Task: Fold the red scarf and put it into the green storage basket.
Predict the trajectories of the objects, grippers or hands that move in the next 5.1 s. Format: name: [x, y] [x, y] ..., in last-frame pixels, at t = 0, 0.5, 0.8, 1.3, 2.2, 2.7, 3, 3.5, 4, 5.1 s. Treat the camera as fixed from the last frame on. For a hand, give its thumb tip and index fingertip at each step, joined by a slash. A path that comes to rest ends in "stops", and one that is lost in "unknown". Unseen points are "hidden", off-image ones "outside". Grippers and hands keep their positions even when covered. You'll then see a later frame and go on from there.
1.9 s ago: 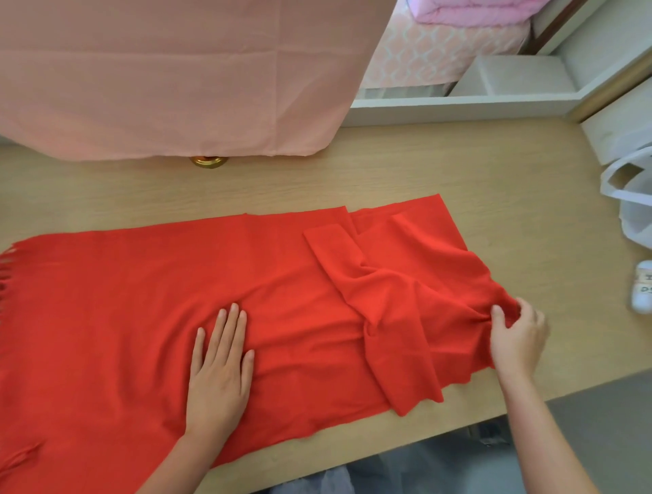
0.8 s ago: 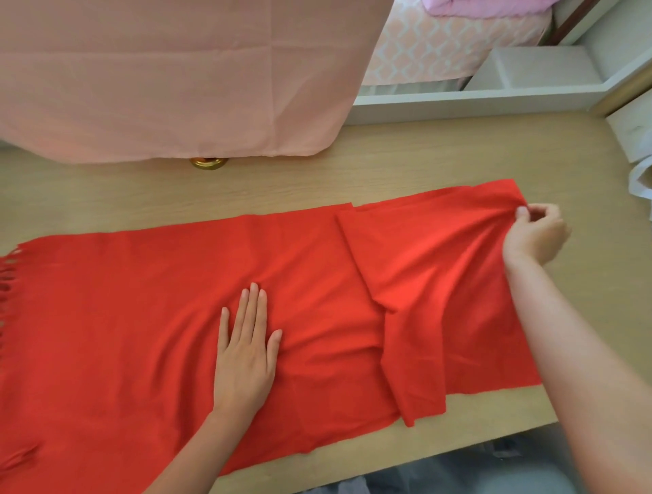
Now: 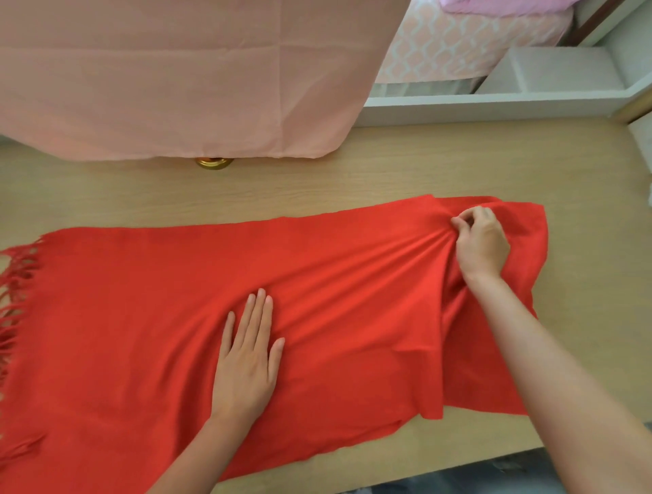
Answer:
red fringed scarf: [270, 328] [271, 332] [278, 333] [279, 333] [272, 333] [291, 322] [294, 327] [294, 326] [294, 326] [340, 329]
left hand: [277, 335]/[265, 298] [278, 335]/[266, 296] [211, 287]/[209, 254] [194, 271]/[176, 240] [371, 366]/[365, 325] [378, 367]/[378, 327] [377, 368]/[377, 328] [378, 367]/[378, 326] [378, 368]/[378, 326] [404, 323]/[390, 284]
right hand: [458, 219]/[461, 222] [363, 316]/[380, 276] [317, 333]/[339, 285] [331, 335]/[351, 290] [516, 349]/[555, 355] [603, 351]/[590, 349] [518, 350]/[536, 349] [511, 353]/[534, 351] [583, 353]/[579, 358] [561, 220]/[567, 210]

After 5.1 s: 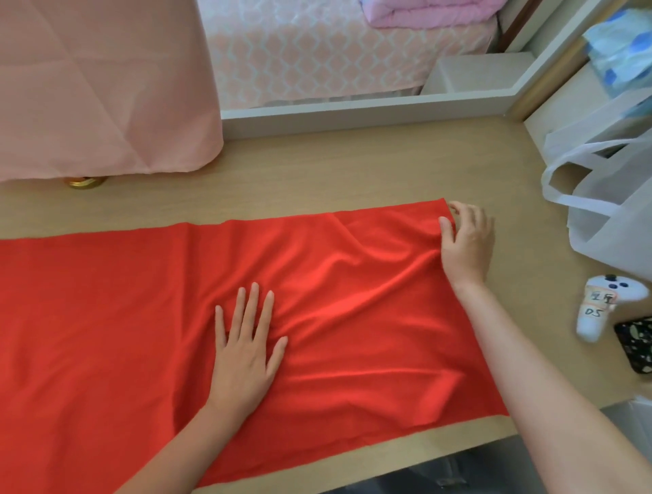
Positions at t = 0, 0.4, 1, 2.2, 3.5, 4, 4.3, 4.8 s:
red fringed scarf: [188, 346] [194, 345] [203, 340] stops
left hand: [281, 335]/[269, 294] [285, 267]/[269, 238] [265, 268]/[247, 238] [279, 274]/[266, 242] [322, 402]/[304, 358] [330, 416]/[320, 416] [338, 443]/[334, 429] [316, 405]/[306, 358]
right hand: [445, 218]/[453, 207] [404, 215]/[409, 216] [434, 202]/[436, 206] [454, 195]/[468, 193] [484, 397]/[495, 376] [504, 389]/[505, 385] [507, 403]/[507, 401] [511, 370]/[527, 362]

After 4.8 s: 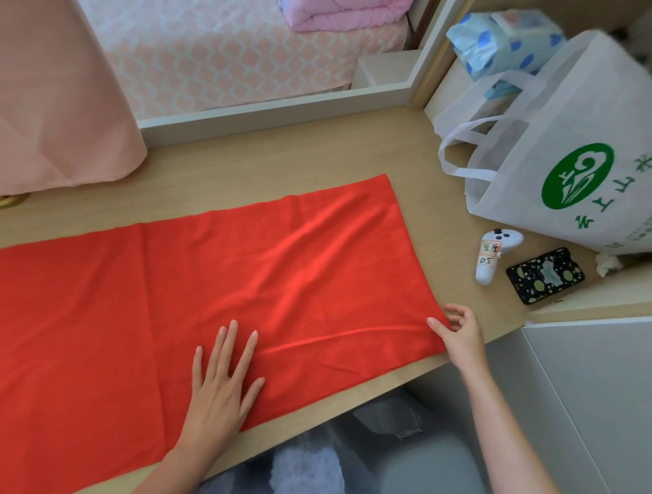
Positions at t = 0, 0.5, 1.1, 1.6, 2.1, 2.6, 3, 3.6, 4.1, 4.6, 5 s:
red fringed scarf: [153, 336] [154, 335] [143, 337] [128, 344] outside outside outside outside outside outside outside
left hand: [259, 372]/[249, 336] [274, 334]/[272, 311] [285, 328]/[277, 324] [282, 338]/[280, 337] [33, 422]/[29, 419] outside outside outside outside outside outside
right hand: [427, 318]/[439, 309] [389, 311]/[396, 302] [300, 235]/[308, 234] [284, 192]/[284, 197] outside outside outside [73, 329]/[127, 303] [148, 317]/[158, 319] [126, 416]/[141, 407] [121, 397]/[154, 397]

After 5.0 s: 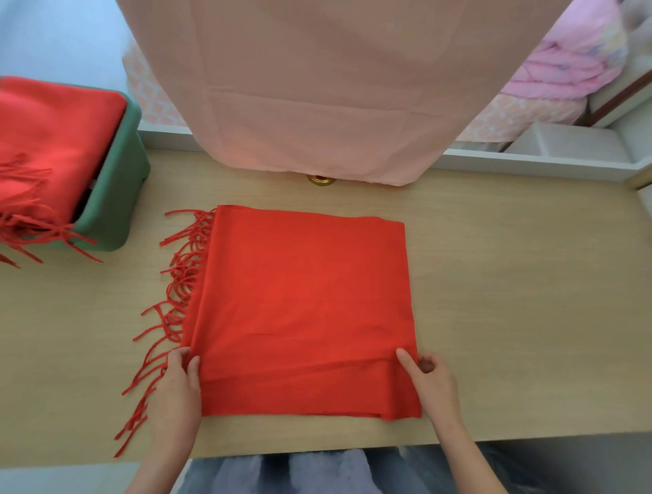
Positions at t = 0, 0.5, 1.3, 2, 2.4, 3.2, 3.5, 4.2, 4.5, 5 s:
left hand: [194, 360]/[187, 354] [187, 357]/[188, 355] [180, 359]/[176, 357] [194, 296]/[188, 296] [218, 249]/[204, 254] [210, 287]/[191, 281] [188, 354]/[179, 352] [255, 358]/[261, 346] [410, 389]/[401, 365] [427, 394]/[413, 371]
right hand: [399, 351]/[413, 361] [401, 353]/[416, 355] [402, 335]/[414, 343] [397, 261]/[409, 264] [389, 227]/[394, 232] [389, 328]/[391, 331] [402, 393]/[410, 390] [412, 363]/[419, 374] [432, 300]/[412, 278] [399, 262]/[394, 262]

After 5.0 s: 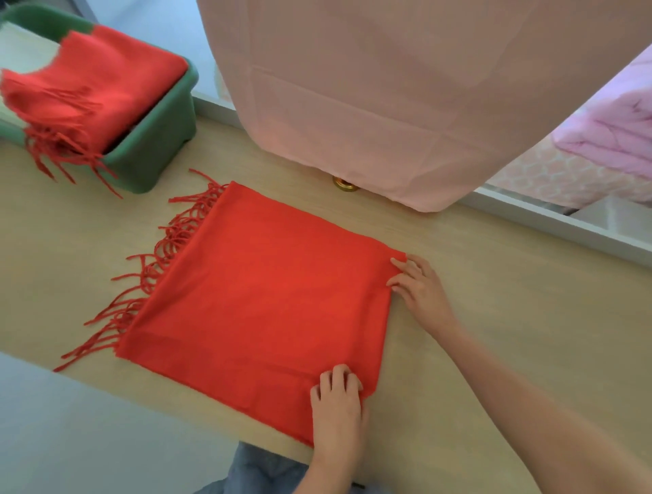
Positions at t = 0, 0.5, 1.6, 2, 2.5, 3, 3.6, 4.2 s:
red fringed scarf: [267, 304] [232, 294] [226, 282] [237, 287] [239, 294] [235, 282] [252, 247] [258, 249]
left hand: [376, 431]/[367, 401] [202, 332]/[213, 318] [207, 322]/[199, 291] [207, 368]/[215, 323] [153, 377]/[183, 354] [165, 325]/[179, 329] [239, 195]/[220, 169] [219, 227]/[209, 212]
right hand: [393, 286]/[389, 285] [272, 192]/[270, 200] [235, 255]/[248, 221] [248, 326]/[250, 292] [264, 404]/[250, 357] [279, 365]/[257, 346] [323, 225]/[318, 239] [303, 248]/[314, 250]

